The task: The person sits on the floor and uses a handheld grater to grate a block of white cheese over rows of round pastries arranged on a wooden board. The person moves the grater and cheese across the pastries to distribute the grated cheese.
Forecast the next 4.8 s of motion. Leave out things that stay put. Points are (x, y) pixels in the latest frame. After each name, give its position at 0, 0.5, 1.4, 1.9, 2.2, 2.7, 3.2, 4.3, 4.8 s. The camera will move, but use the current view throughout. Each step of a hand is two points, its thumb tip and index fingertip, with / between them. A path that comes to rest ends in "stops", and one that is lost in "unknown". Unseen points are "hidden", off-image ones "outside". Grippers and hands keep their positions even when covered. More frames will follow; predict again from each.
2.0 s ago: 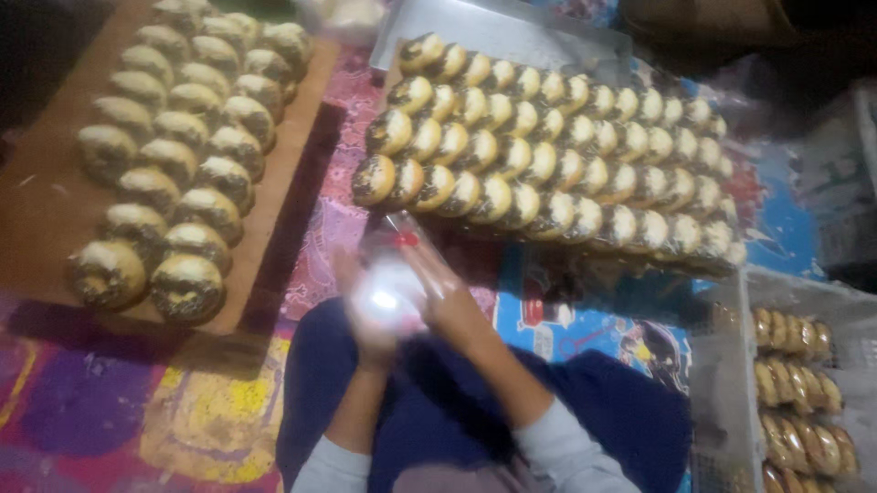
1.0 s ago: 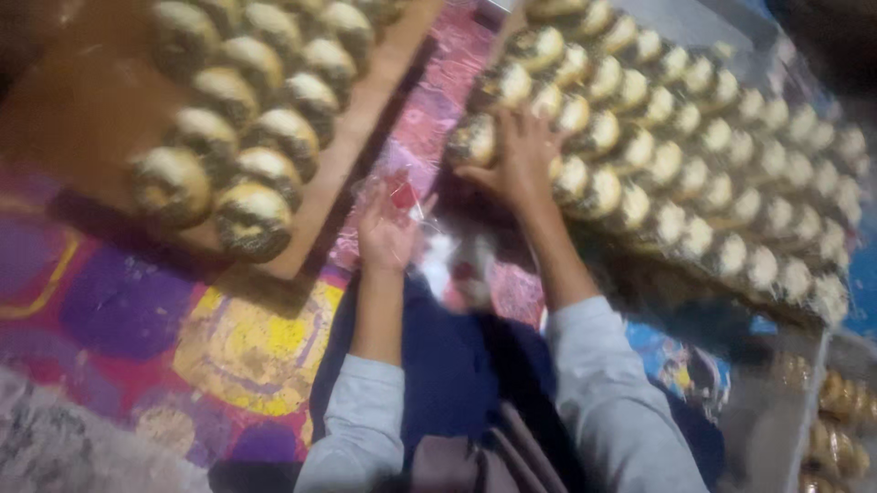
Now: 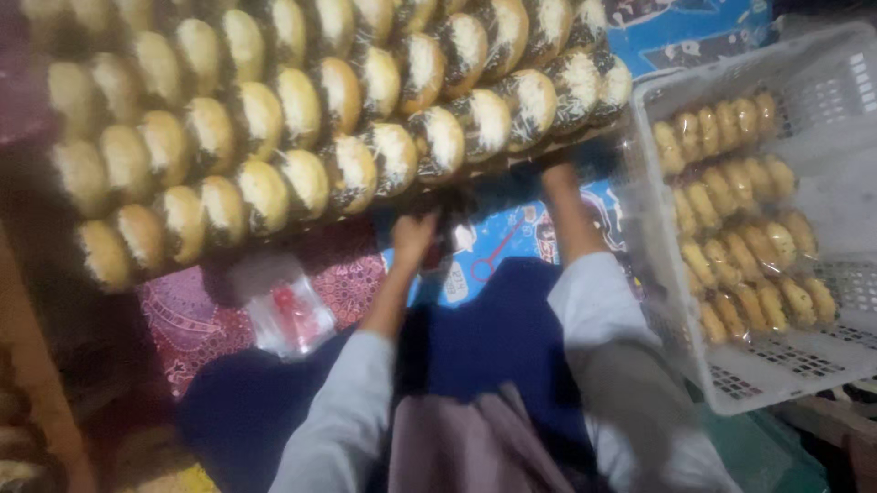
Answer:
metal handheld grater: hidden hidden hidden hidden hidden (500, 193) (371, 269) (98, 278) (123, 219)
small block of white cheese: hidden hidden hidden hidden hidden hidden (492, 212) (35, 295) (36, 268)
left hand: (438, 209)/(427, 219) (486, 179)/(480, 184) (475, 202)/(463, 201) (473, 205)/(457, 216) (503, 183)/(505, 192) (499, 215)/(505, 210) (357, 306)/(399, 318) (144, 306)/(167, 300) (167, 249)/(189, 244)
right hand: (523, 136)/(536, 123) (514, 141)/(523, 126) (505, 172)/(509, 165) (532, 164)/(536, 166) (529, 184)/(526, 189) (525, 180)/(542, 175) (496, 212)/(488, 199) (38, 301)/(28, 274) (40, 278)/(24, 248)

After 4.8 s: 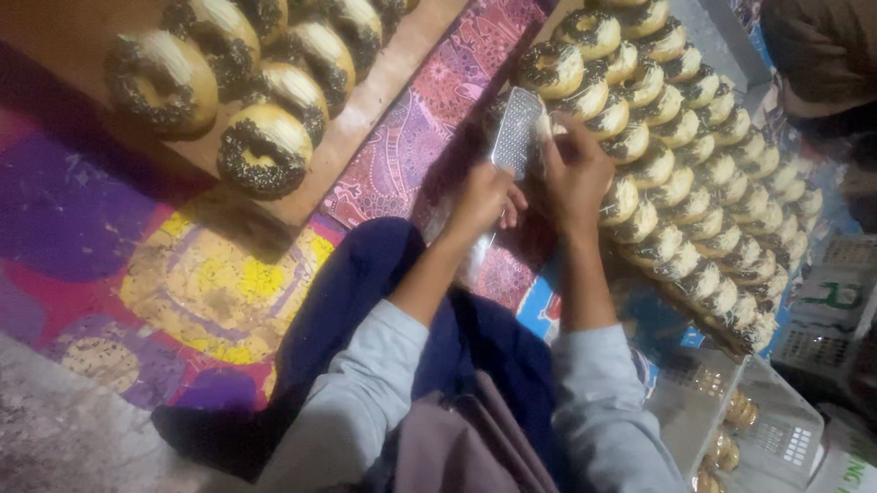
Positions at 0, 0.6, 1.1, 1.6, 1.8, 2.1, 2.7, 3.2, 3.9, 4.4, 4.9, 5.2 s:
metal handheld grater: (517, 131) (517, 127) (517, 130) (518, 131) (520, 134) (519, 138) (514, 134) (519, 131) (515, 151) (486, 165) (521, 135) (518, 137)
left hand: (510, 169)/(514, 179) (514, 167)/(519, 184) (513, 168)/(522, 176) (519, 170)/(521, 191) (519, 173)/(520, 195) (518, 179)/(519, 202) (509, 176)/(515, 189) (519, 172)/(515, 189) (518, 192)/(516, 221) (481, 209)/(485, 228) (521, 174)/(522, 195) (521, 177)/(521, 199)
right hand: (544, 135)/(557, 116) (547, 135)/(549, 116) (544, 131)/(550, 120) (533, 128)/(547, 122) (537, 123)/(548, 119) (540, 113)/(548, 108) (546, 132)/(554, 127) (535, 123)/(544, 118) (536, 116)/(543, 110) (559, 114)/(563, 111) (538, 131)/(546, 128) (539, 121)/(547, 118)

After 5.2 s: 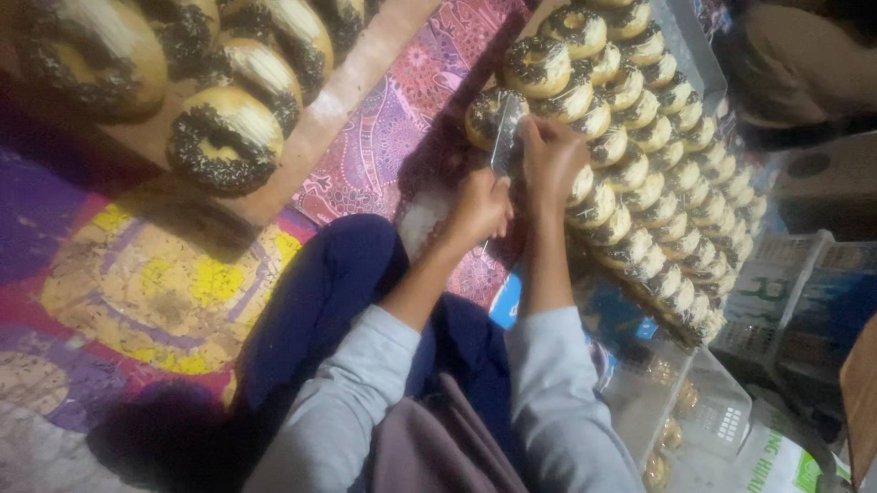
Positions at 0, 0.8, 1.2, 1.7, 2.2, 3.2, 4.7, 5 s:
metal handheld grater: (506, 134) (452, 158) (491, 151) (491, 143) (451, 138) (438, 152) (500, 89) (485, 86)
small block of white cheese: (523, 123) (525, 124) (537, 139) (514, 127) (532, 128) (558, 232) hidden (546, 99)
left hand: (506, 177)/(505, 200) (448, 211)/(454, 234) (482, 201)/(490, 210) (491, 188)/(487, 212) (450, 193)/(456, 201) (438, 200)/(449, 204) (474, 138)/(501, 105) (460, 129)/(484, 91)
right hand: (528, 119)/(535, 116) (537, 111)/(544, 105) (542, 145)/(537, 144) (515, 126)/(520, 126) (545, 126)/(536, 133) (567, 238)/(562, 229) (543, 102)/(534, 97) (521, 88)/(543, 75)

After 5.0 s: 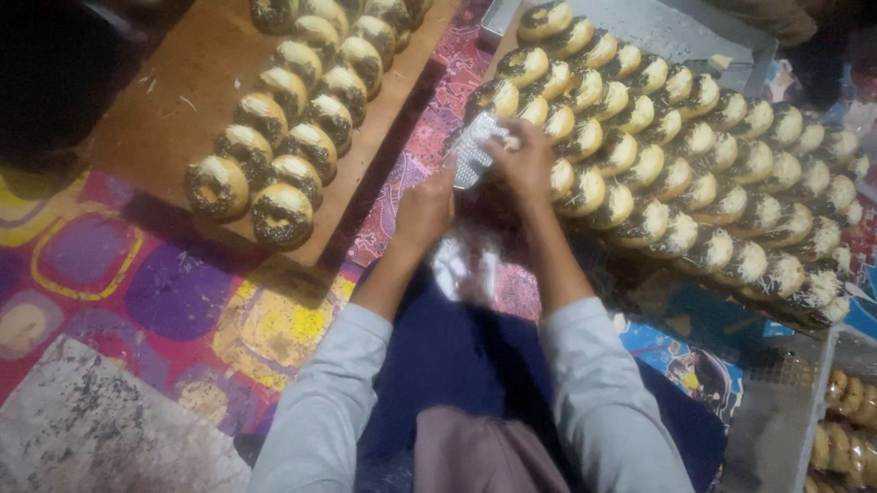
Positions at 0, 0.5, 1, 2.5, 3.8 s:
metal handheld grater: (474, 151) (477, 216) (459, 209) (513, 345) (513, 345)
left hand: (448, 187)/(454, 154) (465, 250)/(457, 242) (439, 251)/(437, 221) (639, 313)/(632, 315) (593, 333)/(587, 333)
right hand: (482, 141)/(501, 124) (485, 183)/(492, 175) (498, 161)/(502, 159) (647, 334)/(644, 336) (626, 333)/(627, 329)

